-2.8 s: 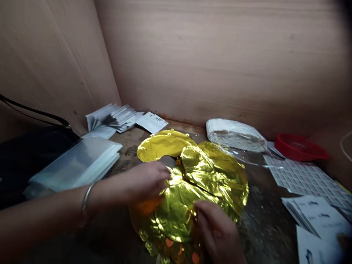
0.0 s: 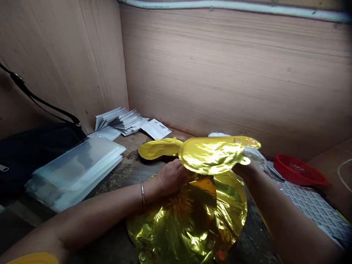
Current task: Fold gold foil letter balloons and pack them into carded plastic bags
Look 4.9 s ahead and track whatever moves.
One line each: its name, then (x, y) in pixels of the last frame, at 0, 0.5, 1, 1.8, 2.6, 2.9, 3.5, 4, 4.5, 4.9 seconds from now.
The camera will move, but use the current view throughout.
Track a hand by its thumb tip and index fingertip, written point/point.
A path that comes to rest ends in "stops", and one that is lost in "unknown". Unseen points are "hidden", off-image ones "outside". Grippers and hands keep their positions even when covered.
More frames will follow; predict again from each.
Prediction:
gold foil letter balloon: (212, 165) (223, 179) (239, 201) (209, 244) (200, 203) (202, 206) (200, 202) (195, 197) stops
left hand: (190, 176)/(193, 166) (193, 168)/(185, 169) (185, 150)/(183, 139) (189, 239)/(207, 245) (181, 234)/(187, 231) (184, 217)/(187, 212) (177, 210)/(176, 188) (181, 193)/(177, 187) (190, 194)/(193, 178) (194, 192)/(196, 178)

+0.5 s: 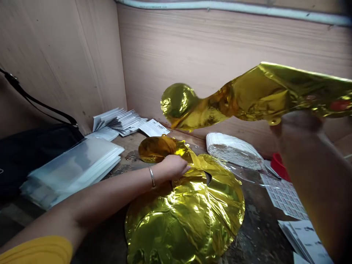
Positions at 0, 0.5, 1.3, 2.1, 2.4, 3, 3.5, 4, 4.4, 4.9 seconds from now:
gold foil letter balloon: (221, 179) (237, 200) (207, 244) (199, 203) (200, 206) (199, 201) (194, 196) (196, 197) (196, 196) (201, 204)
left hand: (191, 168)/(184, 169) (183, 150)/(182, 140) (187, 239)/(205, 245) (180, 235)/(186, 231) (183, 218)/(185, 212) (176, 210)/(175, 188) (179, 194)/(176, 187) (189, 194)/(192, 178) (193, 192)/(194, 177) (198, 203)/(197, 180)

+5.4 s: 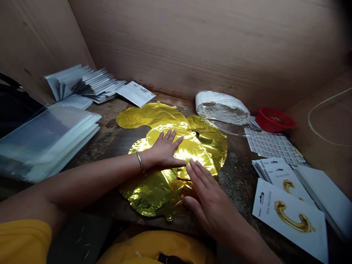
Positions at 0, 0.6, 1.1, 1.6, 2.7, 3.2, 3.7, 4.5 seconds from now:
gold foil letter balloon: (186, 152) (185, 151) (178, 149) (181, 140) (192, 176) (186, 166) (187, 167) (181, 170)
left hand: (188, 165)/(183, 138) (187, 165)/(183, 138) (161, 131)/(157, 122) (163, 128)/(161, 130) (168, 176)/(170, 182) (165, 166)/(171, 153) (181, 182)/(195, 173) unknown
right hand: (188, 200)/(185, 174) (185, 165)/(186, 153) (186, 165)/(186, 154) (190, 163)/(195, 145) (205, 183)/(201, 184) (204, 175)/(206, 172) (202, 176)/(204, 174) (194, 170)/(197, 156)

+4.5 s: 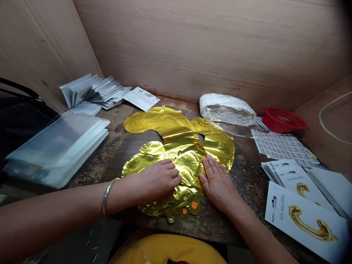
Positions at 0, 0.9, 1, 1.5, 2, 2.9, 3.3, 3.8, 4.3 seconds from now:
gold foil letter balloon: (188, 172) (193, 200) (193, 187) (190, 175) (187, 178) (192, 183) (194, 193) (192, 207) (192, 188)
right hand: (202, 173)/(204, 159) (210, 202)/(202, 201) (210, 195)/(205, 199) (201, 180)/(204, 190) (200, 179)/(203, 186) (196, 210)/(200, 184) (205, 204)/(196, 199) (210, 209)/(202, 204) (205, 193)/(208, 203)

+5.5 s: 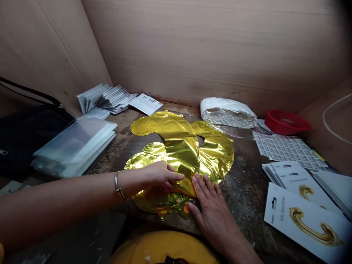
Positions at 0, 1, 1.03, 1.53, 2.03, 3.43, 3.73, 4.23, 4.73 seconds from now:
gold foil letter balloon: (186, 183) (232, 200) (237, 202) outside hidden (218, 186) (198, 189) hidden hidden
white folded card with gold C: (309, 226) (309, 226) (309, 226) (317, 226) (221, 184) (195, 170) (195, 169) (203, 188) (200, 188)
left hand: (188, 179)/(178, 180) (221, 189)/(211, 183) (222, 184)/(213, 178) (299, 249)/(314, 207) (198, 184)/(215, 174) (187, 158)/(190, 161) (188, 161)/(193, 161) (190, 194)/(201, 180) (193, 175)/(190, 160)
right hand: (189, 201)/(192, 178) (248, 201)/(228, 197) (259, 206)/(239, 201) outside unknown

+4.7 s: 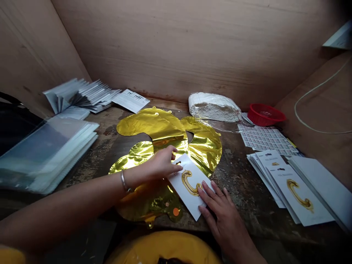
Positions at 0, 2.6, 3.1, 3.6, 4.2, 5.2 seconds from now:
white folded card with gold C: (191, 184) hidden hidden (257, 216) (219, 227) (197, 189)
clear plastic bag: hidden (43, 142) (110, 134) (184, 165) (182, 165) (176, 155)
left hand: (184, 172)/(181, 157) (27, 144)/(34, 147) (106, 130)/(113, 141) (181, 188)/(182, 184) (178, 180)/(178, 185) (177, 176)/(184, 171)

